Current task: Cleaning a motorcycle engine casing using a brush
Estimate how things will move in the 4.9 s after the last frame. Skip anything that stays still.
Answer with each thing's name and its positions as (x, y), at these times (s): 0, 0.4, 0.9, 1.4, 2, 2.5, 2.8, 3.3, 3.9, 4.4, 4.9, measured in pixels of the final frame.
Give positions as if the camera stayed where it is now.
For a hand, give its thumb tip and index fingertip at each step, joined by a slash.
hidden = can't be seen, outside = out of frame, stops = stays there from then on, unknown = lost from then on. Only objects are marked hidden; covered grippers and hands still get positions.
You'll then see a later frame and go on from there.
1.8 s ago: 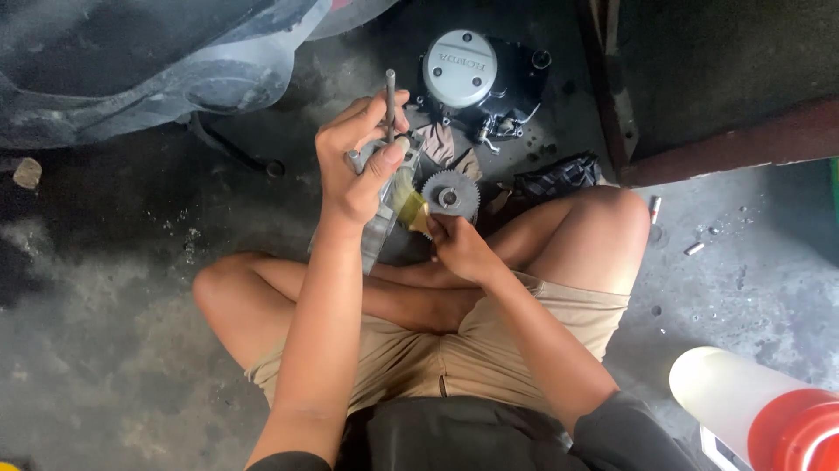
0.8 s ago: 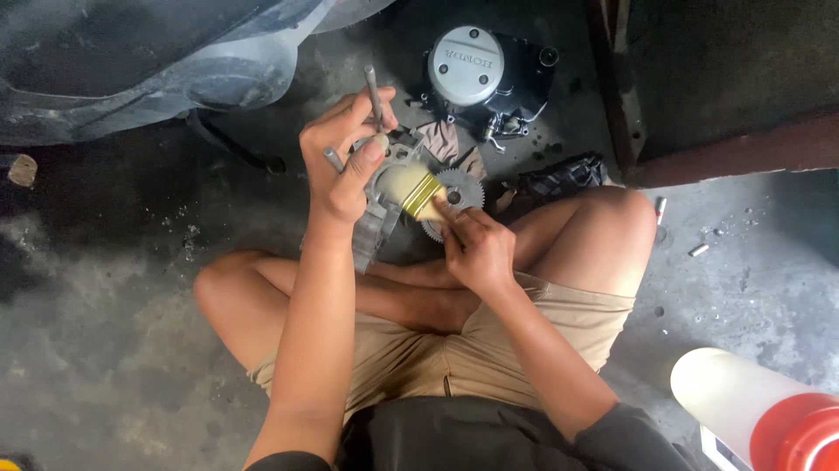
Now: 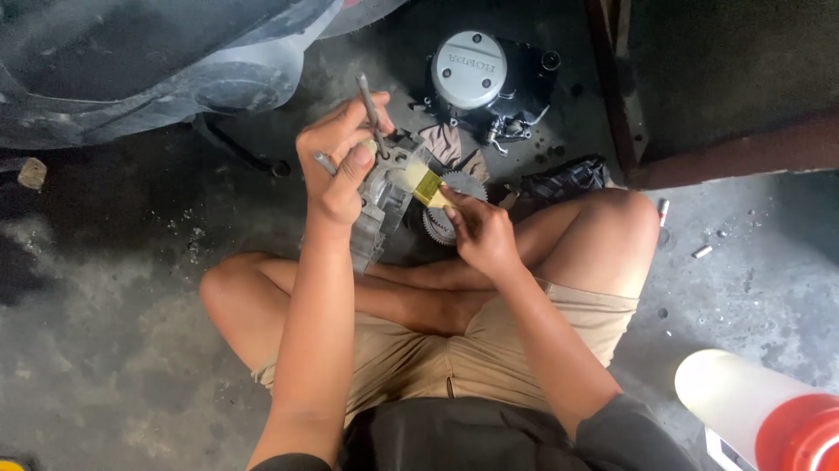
grey metal engine casing with long studs: (380, 196) (379, 196) (389, 201) (385, 195) (380, 193) (380, 202) (378, 201) (376, 204) (375, 207) (375, 228) (377, 231)
yellow paint brush: (427, 187) (415, 219) (422, 197) (409, 222) (405, 223) (426, 190) (421, 196) (414, 219) (426, 207) (439, 200) (439, 202)
left hand: (364, 147)/(384, 94) (376, 139)/(388, 88) (393, 138)/(401, 85) (382, 127)/(394, 81) (359, 138)/(379, 88) (362, 150)/(379, 99) (369, 154)/(384, 100) (361, 157)/(378, 103) (384, 155)/(389, 104) (431, 143)/(420, 96) (417, 142)/(413, 94)
right hand: (449, 212)/(442, 198) (439, 243)/(433, 221) (441, 223)/(441, 214) (432, 236)/(430, 246) (434, 242)/(429, 236) (453, 204)/(452, 230) (441, 213)/(434, 225) (432, 243)/(434, 231) (443, 221)/(433, 238) (447, 206)/(438, 237) (448, 208)/(441, 237)

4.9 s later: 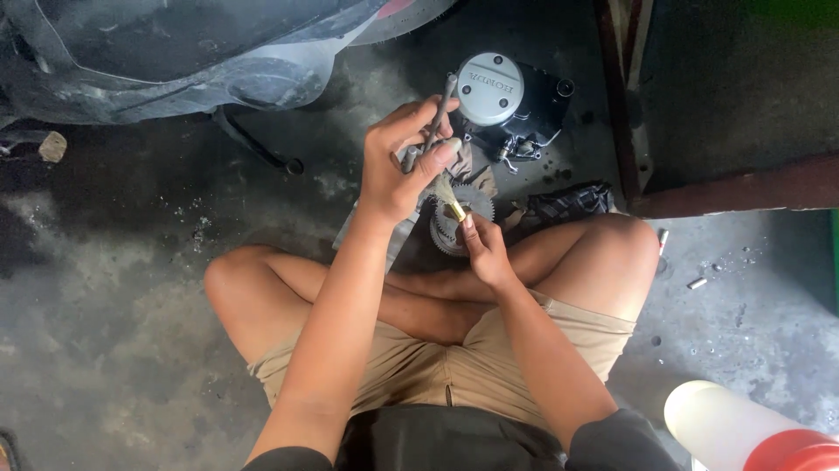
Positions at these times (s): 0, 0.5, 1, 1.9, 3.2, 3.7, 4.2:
grey metal engine casing with long studs: (406, 225) (411, 221) (400, 214) (420, 202) stops
left hand: (456, 144)/(456, 100) (441, 146)/(447, 106) (332, 176)/(417, 120) (398, 118)/(447, 98) (392, 112)/(444, 100) (397, 114)/(448, 95) (411, 119)/(458, 97)
right hand: (463, 214)/(452, 242) (466, 216)/(457, 246) (461, 222)/(458, 248) (464, 219)/(458, 237) (465, 219)/(448, 223) stops

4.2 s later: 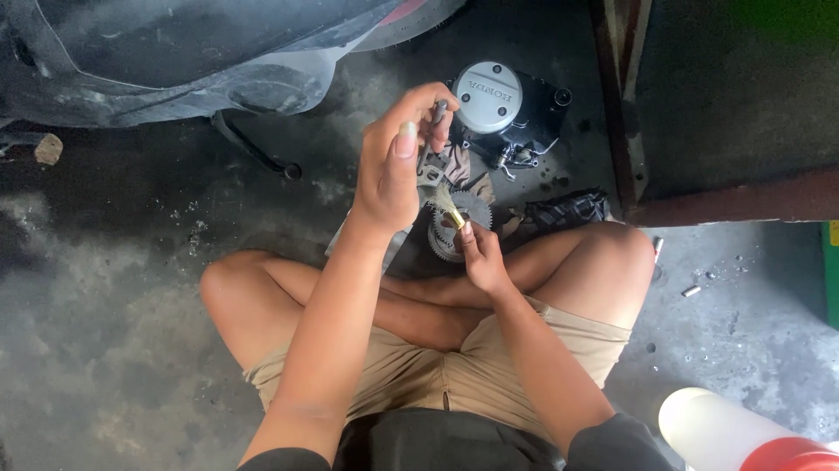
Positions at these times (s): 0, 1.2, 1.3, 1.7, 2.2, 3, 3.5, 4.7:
grey metal engine casing with long studs: (421, 203) (381, 222) (378, 209) (352, 211) (353, 211) (368, 210) (330, 214) (304, 256)
yellow paint brush: (455, 216) (434, 219) (421, 229) (422, 214) (422, 213) (412, 234) (426, 221) (411, 228)
left hand: (412, 127)/(457, 107) (390, 130)/(438, 104) (369, 125)/(423, 99) (319, 137)/(375, 102) (319, 139)/(375, 95) (311, 129)/(369, 91) (281, 154)/(350, 114) (302, 184)/(347, 136)
right hand: (464, 225)/(444, 227) (444, 241)/(451, 243) (434, 249)/(448, 249) (433, 233)/(450, 232) (430, 236)/(440, 235) (428, 250)/(436, 235) (443, 242)/(455, 217) (447, 252)/(433, 228)

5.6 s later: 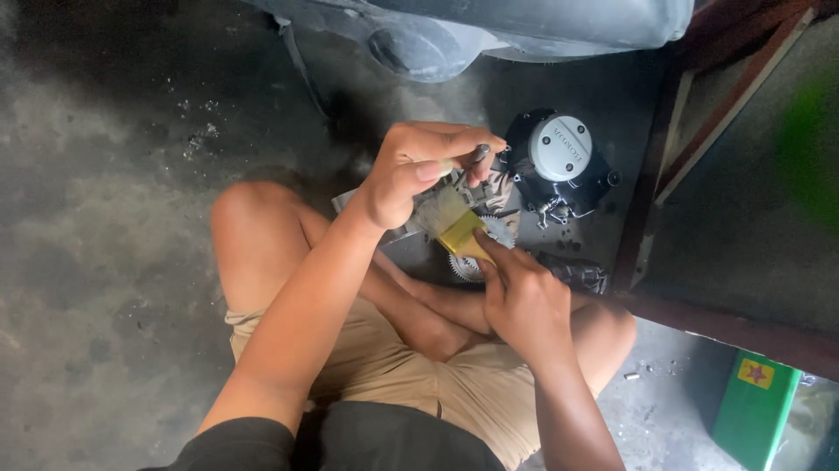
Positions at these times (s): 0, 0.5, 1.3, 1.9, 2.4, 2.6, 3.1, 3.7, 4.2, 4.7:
grey metal engine casing with long studs: (422, 216) (418, 210) (415, 210) (406, 211) (402, 214) (402, 214) (403, 219) (395, 218) stops
yellow paint brush: (460, 232) (451, 230) (443, 236) (432, 236) (431, 220) (435, 228) (429, 225) (410, 224) (416, 219) (427, 227)
left hand: (448, 160)/(501, 148) (407, 152)/(471, 129) (371, 172)/(442, 137) (336, 165)/(394, 124) (338, 167)/(383, 112) (335, 185)/(379, 131) (331, 202)/(360, 140) (281, 201)/(325, 133) (284, 180)/(327, 117) (274, 192)/(316, 126)
right hand: (483, 265)/(476, 236) (468, 262)/(465, 237) (462, 269)/(456, 242) (451, 266)/(445, 246) (451, 251)/(445, 229) (453, 257)/(448, 239) (450, 256)/(442, 236) (432, 251)/(424, 233) (440, 250)/(432, 228) (450, 257)/(444, 235)

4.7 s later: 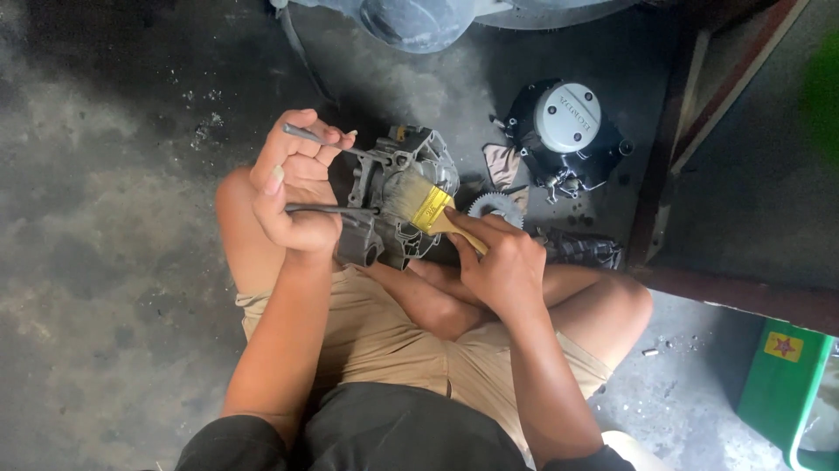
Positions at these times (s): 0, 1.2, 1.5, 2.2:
yellow paint brush: (430, 209) (413, 206) (447, 207) (484, 206)
left hand: (271, 175)/(311, 106) (172, 189)/(193, 147) (163, 192)/(181, 146) (191, 167)/(204, 141)
right hand: (454, 239)/(448, 217) (438, 237)/(433, 210) (465, 236)/(468, 207) (488, 233)/(503, 211)

